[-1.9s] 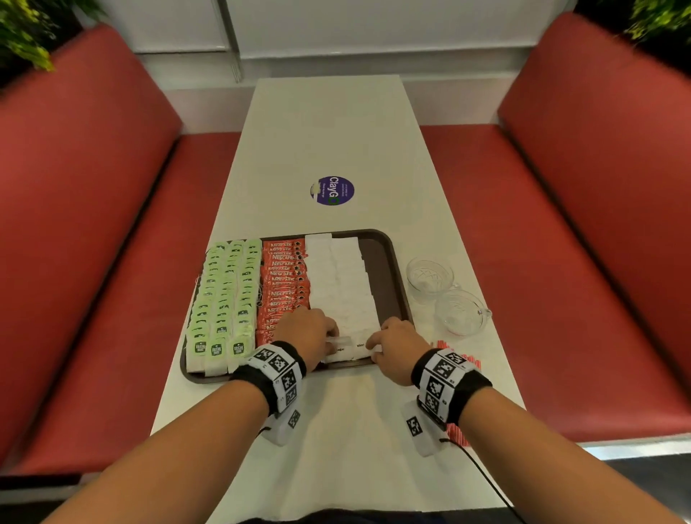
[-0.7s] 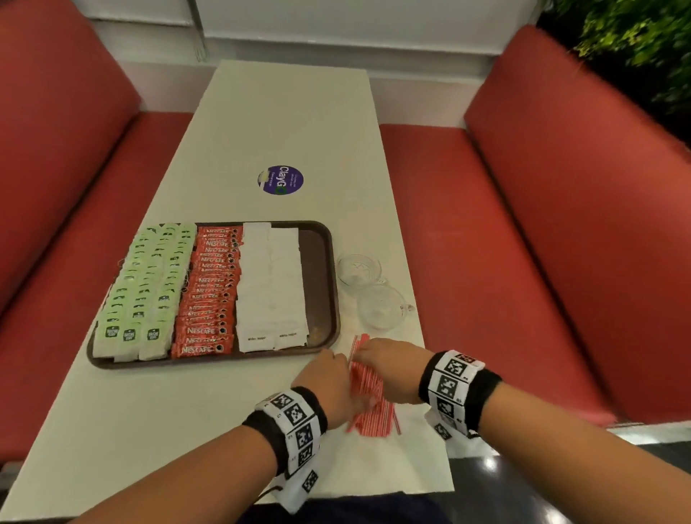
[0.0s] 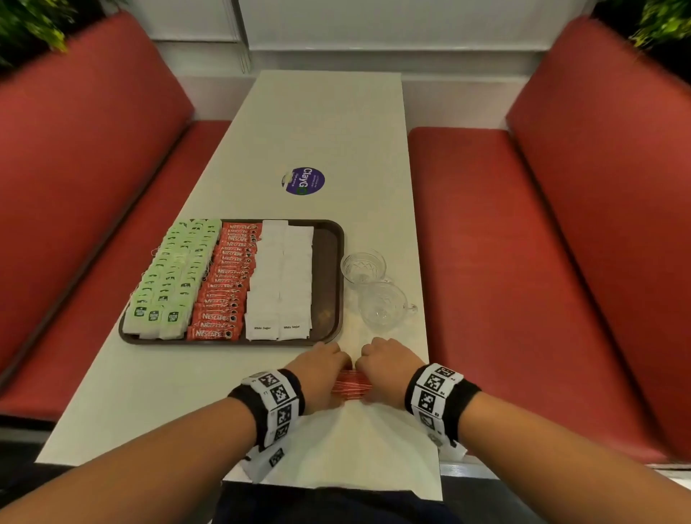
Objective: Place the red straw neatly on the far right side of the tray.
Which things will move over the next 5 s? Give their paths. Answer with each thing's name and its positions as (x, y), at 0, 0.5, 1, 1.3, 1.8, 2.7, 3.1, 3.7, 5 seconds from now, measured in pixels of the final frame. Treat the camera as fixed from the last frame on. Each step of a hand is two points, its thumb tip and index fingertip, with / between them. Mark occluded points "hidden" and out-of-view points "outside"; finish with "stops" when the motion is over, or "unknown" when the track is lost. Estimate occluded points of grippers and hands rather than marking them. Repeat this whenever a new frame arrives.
bunch of red straws: (350, 379) (345, 376) (342, 364) (337, 338) (325, 304) (286, 332) (299, 250) (330, 265) (323, 262)
left hand: (348, 397)/(349, 368) (338, 380)/(332, 373) (343, 370)/(334, 363) (340, 343)/(331, 333) (332, 300)/(317, 288) (306, 337)/(292, 334) (309, 252)/(290, 264) (337, 262)/(321, 264) (332, 311)/(329, 305)
right hand: (361, 390)/(367, 375) (352, 378)/(354, 371) (355, 368)/(349, 361) (339, 326)/(351, 327) (332, 285)/(337, 309) (292, 283)/(307, 308) (338, 325)/(343, 320) (325, 337)/(337, 335) (338, 380)/(346, 350)

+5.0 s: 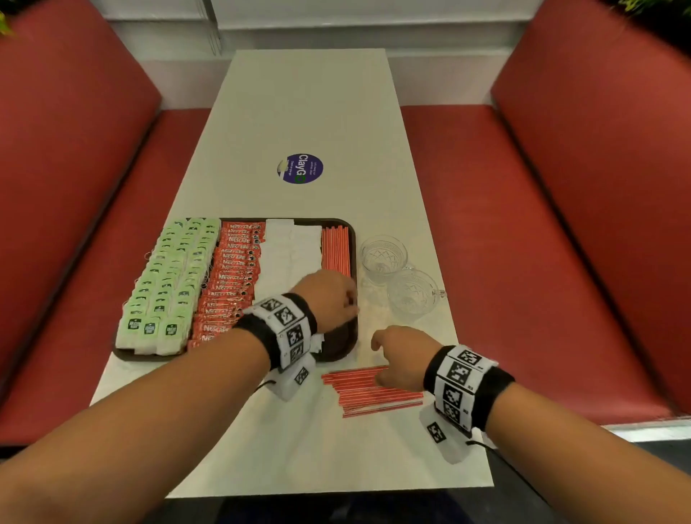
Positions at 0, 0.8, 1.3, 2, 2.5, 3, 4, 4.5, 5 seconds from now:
bunch of red straws: (373, 390) (380, 384) (375, 367) (356, 313) (339, 312) (318, 299) (341, 312) (336, 317) (336, 316)
single red straw: hidden hidden (376, 393) (376, 393) (376, 393) (371, 398) (393, 351) (351, 321) hidden
left hand: (359, 305)/(353, 299) (368, 388)/(359, 377) (358, 374)/(355, 372) (354, 304)/(346, 298) (338, 321)/(326, 331) (319, 305)/(304, 326) (338, 314)/(325, 311) (336, 289)/(335, 298) (328, 292)/(323, 293)
right hand: (373, 376)/(375, 344) (396, 385)/(398, 387) (404, 375)/(392, 365) (366, 296)/(383, 321) (375, 304)/(378, 310) (384, 388)/(389, 381) (394, 358)/(405, 362) (347, 320)/(354, 320) (344, 335)/(358, 316)

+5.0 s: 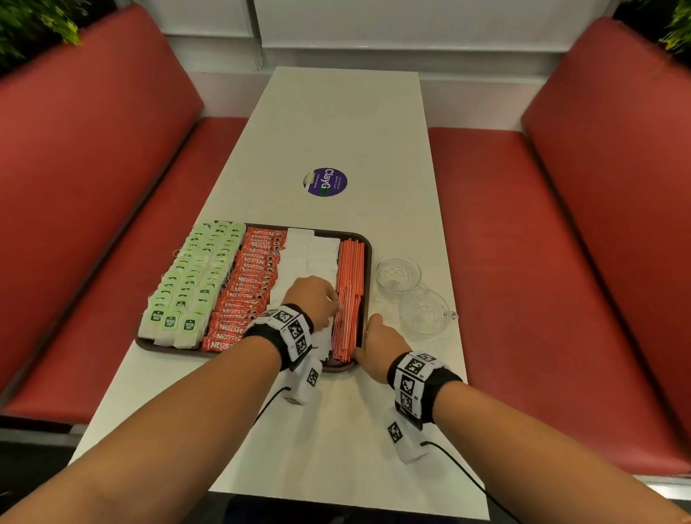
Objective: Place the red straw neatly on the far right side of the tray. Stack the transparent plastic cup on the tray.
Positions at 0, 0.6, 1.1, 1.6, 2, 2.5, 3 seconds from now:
bunch of red straws: (345, 328) (346, 281) stops
brown tray of packets: (259, 291) (260, 293) (263, 259) (268, 247) stops
transparent plastic cup: (397, 277) (397, 277) (397, 277) (397, 277) (397, 277) (396, 253) (387, 215)
transparent plastic cup: (424, 311) (424, 311) (424, 311) (424, 311) (424, 311) (420, 293) (391, 259)
left hand: (341, 304)/(335, 305) (178, 359)/(161, 288) (194, 315)/(164, 256) (222, 284)/(187, 226) (363, 278)/(367, 227) (396, 273)/(396, 229) (387, 231)/(383, 192)
right hand: (352, 347)/(367, 331) (318, 378)/(365, 316) (328, 315)/(362, 278) (316, 302)/(347, 270) (390, 312)/(412, 259) (415, 318)/(425, 268) (387, 279)/(401, 237)

